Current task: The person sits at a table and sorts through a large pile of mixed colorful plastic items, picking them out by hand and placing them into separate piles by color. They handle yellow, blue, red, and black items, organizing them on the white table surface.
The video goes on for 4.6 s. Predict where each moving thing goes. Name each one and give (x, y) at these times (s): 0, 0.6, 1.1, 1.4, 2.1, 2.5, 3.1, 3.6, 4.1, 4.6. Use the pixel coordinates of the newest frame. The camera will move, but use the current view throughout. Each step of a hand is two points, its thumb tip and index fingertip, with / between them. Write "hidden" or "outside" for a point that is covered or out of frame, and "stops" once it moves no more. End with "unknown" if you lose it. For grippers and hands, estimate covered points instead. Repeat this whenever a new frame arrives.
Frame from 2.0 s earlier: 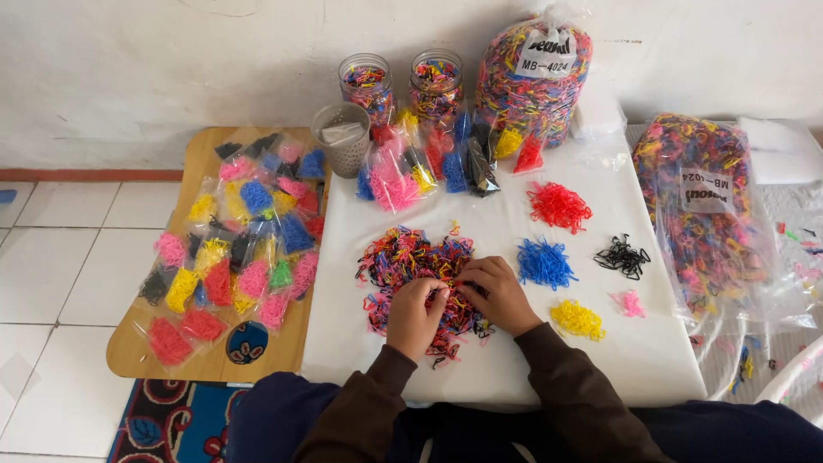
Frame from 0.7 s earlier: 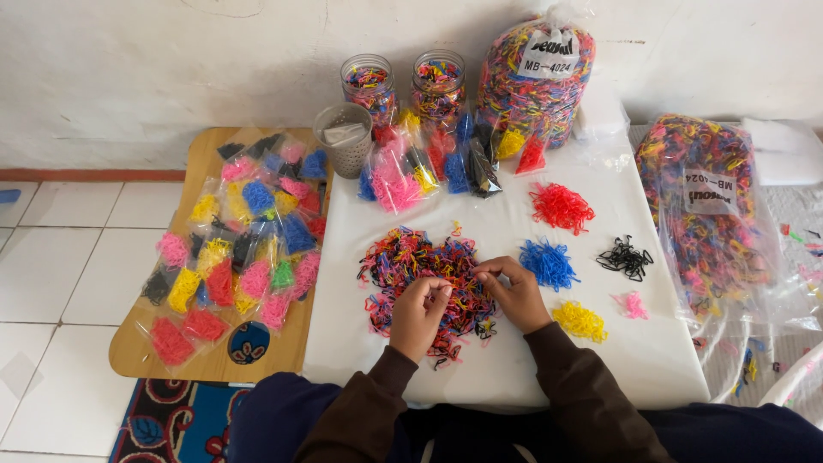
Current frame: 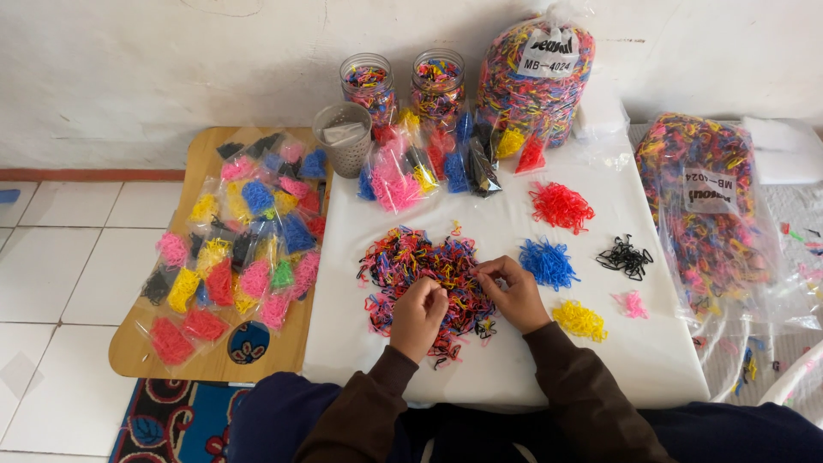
left hand: (440, 292)/(439, 306) (448, 298)/(439, 312) (444, 295)/(435, 309) (446, 290)/(441, 292) (449, 287)/(449, 281) (452, 292)/(456, 286) stops
right hand: (477, 275)/(480, 272) (476, 278)/(479, 273) (477, 279)/(478, 273) (481, 274)/(478, 268) (468, 288)/(465, 284) (466, 290)/(456, 279) (471, 289)/(465, 281) (459, 293)/(460, 285) stops

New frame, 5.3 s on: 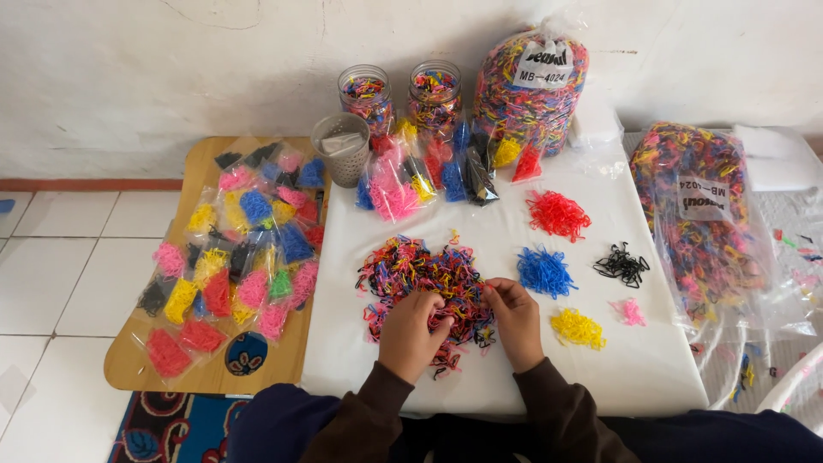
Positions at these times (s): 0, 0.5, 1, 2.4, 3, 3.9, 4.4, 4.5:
red rubber band: (484, 284) (509, 263) (563, 209) hidden hidden hidden hidden hidden
red rubber band: hidden hidden hidden (453, 281) (445, 286) (463, 280) (566, 216) (567, 216)
left hand: (449, 316)/(440, 310) (449, 354)/(439, 335) (437, 329)/(445, 318) (449, 302)/(444, 277) (441, 295)/(440, 286) stops
right hand: (488, 290)/(486, 285) (515, 269)/(509, 263) (569, 215)/(559, 202) (458, 280)/(454, 280) (452, 295)/(444, 280) (464, 281)/(461, 277) (558, 241)/(569, 218) (561, 240)/(572, 217)

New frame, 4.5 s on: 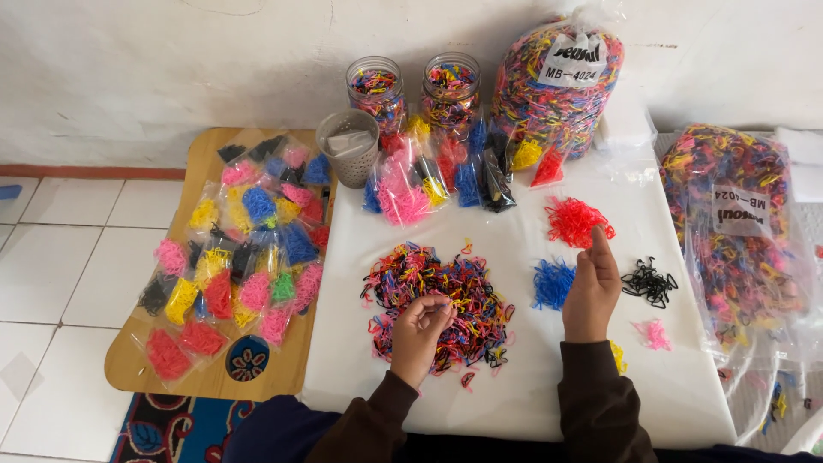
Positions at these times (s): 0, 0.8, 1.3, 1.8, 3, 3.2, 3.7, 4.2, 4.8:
small clear plastic bag: hidden hidden hidden hidden hidden hidden hidden (351, 131) (379, 195)
left hand: (447, 309)/(448, 303) (446, 308)/(447, 295) (453, 314)/(454, 288) (402, 279)/(391, 266) (378, 167)/(384, 154) (356, 141)/(358, 143) (349, 139)/(356, 153) (341, 115)/(347, 108) (370, 177)/(367, 170)
right hand: (585, 255)/(599, 230) (536, 259)/(537, 259) (484, 282)/(483, 274) (473, 290)/(464, 270) (480, 282)/(476, 259) stops

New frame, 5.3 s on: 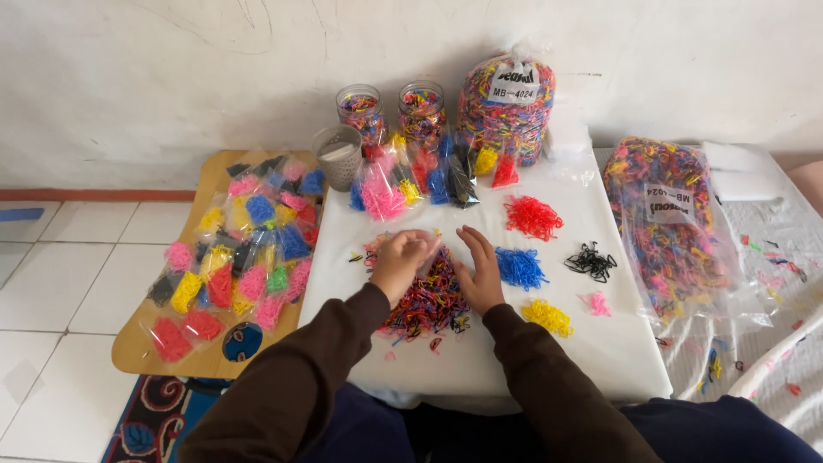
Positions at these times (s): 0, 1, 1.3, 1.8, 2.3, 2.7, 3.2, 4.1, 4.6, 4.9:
small clear plastic bag: (426, 253) (404, 236) (392, 220) (425, 218) (428, 248) (438, 258) (454, 268) (455, 297) (461, 291) (463, 288)
left hand: (428, 242)/(431, 235) (372, 202)/(376, 196) (358, 202)/(349, 198) (411, 220)/(411, 206) (425, 230)/(413, 210) (436, 249)/(417, 221) (447, 271)/(445, 270) (459, 335)/(476, 273) (461, 303)/(469, 273) (472, 304)/(475, 272)
right hand: (457, 257)/(456, 231) (423, 255)/(429, 247) (460, 224)/(464, 221) (442, 227)/(454, 195) (449, 266)/(451, 262) (455, 269)/(462, 275) (459, 277)/(466, 287) (443, 300)/(450, 286) (468, 299)/(462, 283) (514, 290)/(508, 277)

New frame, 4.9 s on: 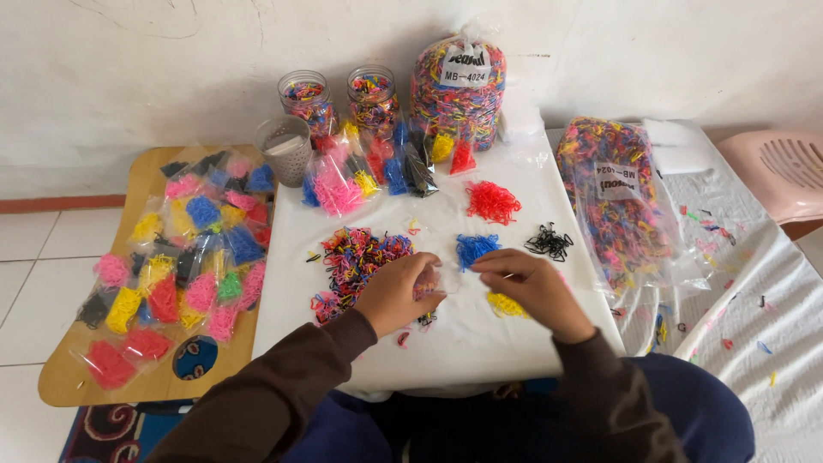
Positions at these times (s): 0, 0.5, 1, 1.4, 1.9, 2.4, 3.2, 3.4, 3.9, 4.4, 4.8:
small clear plastic bag: (428, 282) (476, 289) (482, 292) (484, 295) (486, 303) (484, 303) (484, 303) (475, 299) stops
bunch of yellow rubber bands: (507, 304) (512, 301) (510, 303) (522, 304) (521, 302) (512, 303) (508, 302) (481, 295) (462, 308) stops
left hand: (438, 297)/(439, 264) (493, 296)/(480, 269) (491, 301)/(479, 274) (491, 304)/(482, 278) (494, 313)/(490, 284) (492, 311)/(487, 285) (495, 309)/(483, 288) (490, 302)/(468, 284) stops
right hand: (479, 280)/(473, 267) (506, 314)/(498, 287) (507, 312)/(499, 306) (520, 298)/(513, 288) (517, 296)/(510, 282) (520, 301)/(509, 283) (518, 291)/(506, 282) (521, 286)/(511, 278) (521, 303)/(515, 295) (510, 331)/(500, 305) (523, 337)/(508, 313)

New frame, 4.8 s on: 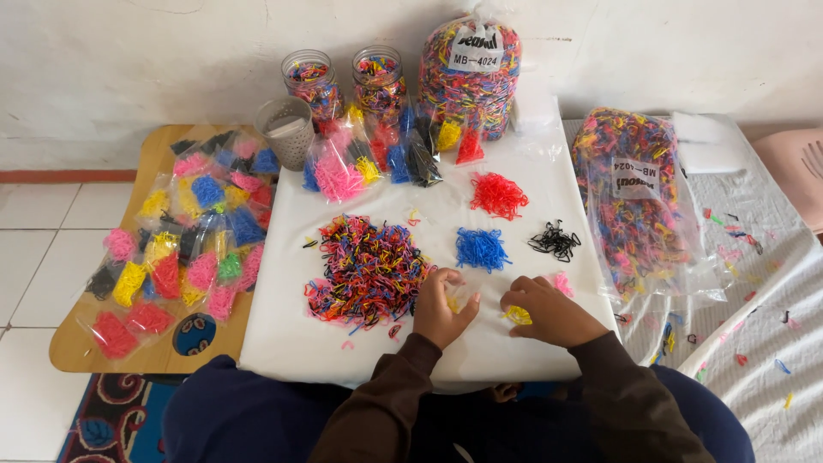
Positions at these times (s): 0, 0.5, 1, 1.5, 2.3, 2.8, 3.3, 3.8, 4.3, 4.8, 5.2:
small clear plastic bag: (460, 296) (466, 296) (481, 297) (479, 299) (471, 296) (462, 297) (473, 301) (476, 300) (474, 301) (449, 298) (451, 297)
bunch of yellow rubber bands: (454, 304) (458, 306) (476, 298) (496, 290) (468, 301) (457, 306) (465, 308) (466, 308) (468, 306) (441, 302) (445, 300)
left hand: (479, 296)/(455, 275) (483, 299)/(463, 279) (490, 308)/(474, 290) (489, 306)/(470, 287) (480, 299)/(463, 279) (478, 300)/(458, 277) (490, 308)/(470, 288) (492, 309)/(469, 289) (490, 308)/(468, 288) (453, 295)/(431, 273) (463, 291)/(438, 273)
right hand: (512, 336)/(500, 310) (521, 315)/(516, 312) (513, 283)/(515, 275) (502, 297)/(496, 282) (519, 281)/(515, 273) (529, 326)/(513, 311) (520, 286)/(516, 276) (504, 297)/(498, 284) (504, 288)/(493, 279) (492, 294)/(484, 281) (483, 316)/(472, 312)

